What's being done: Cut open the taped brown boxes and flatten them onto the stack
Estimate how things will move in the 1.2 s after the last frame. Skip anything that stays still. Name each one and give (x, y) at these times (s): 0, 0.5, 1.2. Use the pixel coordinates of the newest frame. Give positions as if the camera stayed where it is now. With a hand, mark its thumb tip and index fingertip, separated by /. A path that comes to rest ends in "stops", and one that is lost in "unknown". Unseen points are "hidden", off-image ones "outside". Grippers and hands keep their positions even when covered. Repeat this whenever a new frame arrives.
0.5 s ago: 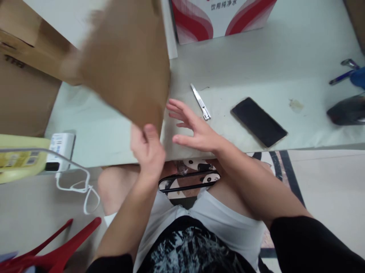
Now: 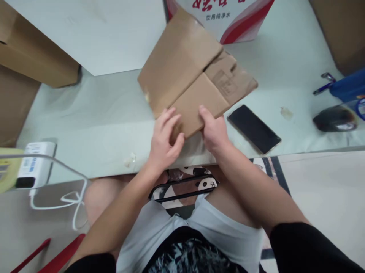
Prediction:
flattened brown cardboard box: (193, 74) (159, 73) (227, 94)
left hand: (182, 135)/(179, 117) (129, 119)/(135, 116) (151, 136)/(153, 137)
right hand: (199, 104)/(197, 104) (186, 107)/(187, 107) (247, 143)/(250, 135)

